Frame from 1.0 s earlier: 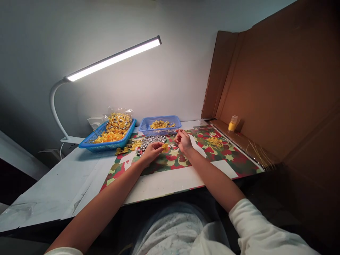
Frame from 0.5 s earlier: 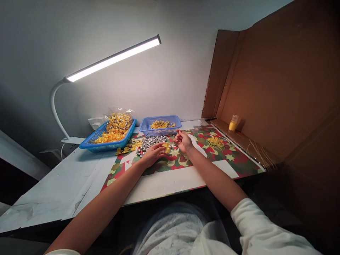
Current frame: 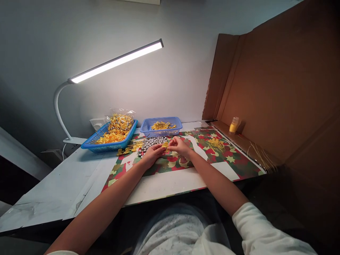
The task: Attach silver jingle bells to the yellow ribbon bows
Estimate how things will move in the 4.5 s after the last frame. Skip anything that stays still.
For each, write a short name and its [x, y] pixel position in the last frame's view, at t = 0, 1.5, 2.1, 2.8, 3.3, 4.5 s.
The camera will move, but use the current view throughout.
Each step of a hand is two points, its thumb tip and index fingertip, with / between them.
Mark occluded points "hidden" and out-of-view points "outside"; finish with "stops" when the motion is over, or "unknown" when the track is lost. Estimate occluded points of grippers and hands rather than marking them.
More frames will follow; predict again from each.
yellow ribbon bow cluster: [165, 145] [167, 148] [169, 151] [174, 155] [175, 155] [172, 155]
left hand: [166, 148]/[165, 146] [167, 148]/[167, 146] [169, 149]/[169, 147] [177, 159]/[177, 154] [177, 158]/[176, 162] [172, 151]/[176, 152]
right hand: [167, 149]/[174, 143] [165, 151]/[175, 144] [175, 131]/[179, 138] [179, 130]/[180, 136] [180, 129]/[184, 135] [176, 138]/[176, 135]

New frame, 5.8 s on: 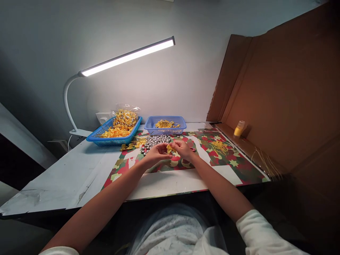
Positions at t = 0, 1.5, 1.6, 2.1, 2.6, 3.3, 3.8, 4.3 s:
left hand: [173, 157]/[172, 148] [175, 156]/[173, 148] [176, 155]/[173, 148] [171, 153]/[172, 146] [170, 152]/[170, 147] [170, 148]/[171, 148] stops

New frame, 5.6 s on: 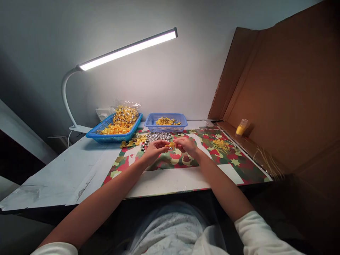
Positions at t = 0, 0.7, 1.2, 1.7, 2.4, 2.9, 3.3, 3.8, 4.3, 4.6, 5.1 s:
yellow ribbon bow cluster: [172, 145] [171, 150] [172, 151] [173, 158] stops
left hand: [171, 147]/[169, 144] [173, 155]/[172, 150] [173, 155]/[169, 152] [171, 162]/[171, 162] [176, 164]/[178, 162] [143, 136]/[144, 139] [138, 128]/[141, 131] [168, 146]/[166, 147] [164, 148]/[163, 151] [169, 144]/[169, 147] [172, 138]/[170, 140]
right hand: [171, 141]/[176, 147] [171, 144]/[178, 146] [172, 143]/[178, 147] [173, 145]/[175, 148] [170, 145]/[168, 145] [173, 143]/[171, 143] [173, 143]/[171, 142] [169, 142]/[167, 141] [179, 139]/[177, 141] [178, 140]/[175, 142] [172, 138]/[175, 141]

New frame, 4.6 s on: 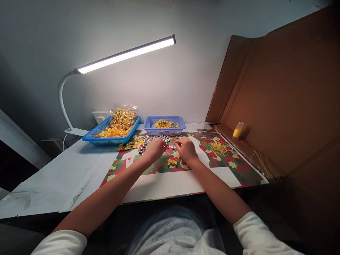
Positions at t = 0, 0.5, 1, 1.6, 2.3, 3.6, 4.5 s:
left hand: [167, 147]/[167, 151] [170, 141]/[168, 143] [169, 144]/[168, 144] [172, 146]/[172, 144] [169, 145]/[168, 144] stops

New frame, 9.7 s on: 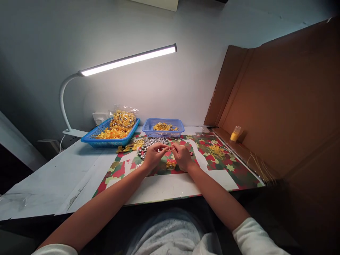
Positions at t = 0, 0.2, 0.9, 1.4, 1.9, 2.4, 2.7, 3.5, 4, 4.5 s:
yellow ribbon bow cluster: [171, 164] [171, 164] [171, 164] [171, 164] [171, 164] [171, 164] [172, 163] [171, 159] [171, 154] [171, 154]
left hand: [169, 147]/[169, 148] [169, 147]/[169, 148] [168, 147]/[168, 149] [168, 147]/[169, 149] [168, 147]/[168, 148] [171, 151]/[170, 151] [169, 164]/[167, 163] [172, 158]/[168, 154] [174, 154]/[170, 157] [174, 155]/[169, 158]
right hand: [172, 147]/[170, 152] [171, 147]/[170, 151] [172, 147]/[170, 151] [171, 147]/[169, 151] [169, 149]/[169, 150] [171, 150]/[174, 155] [173, 157]/[177, 161] [174, 158]/[178, 161] [174, 152]/[174, 157] [172, 153]/[175, 157]

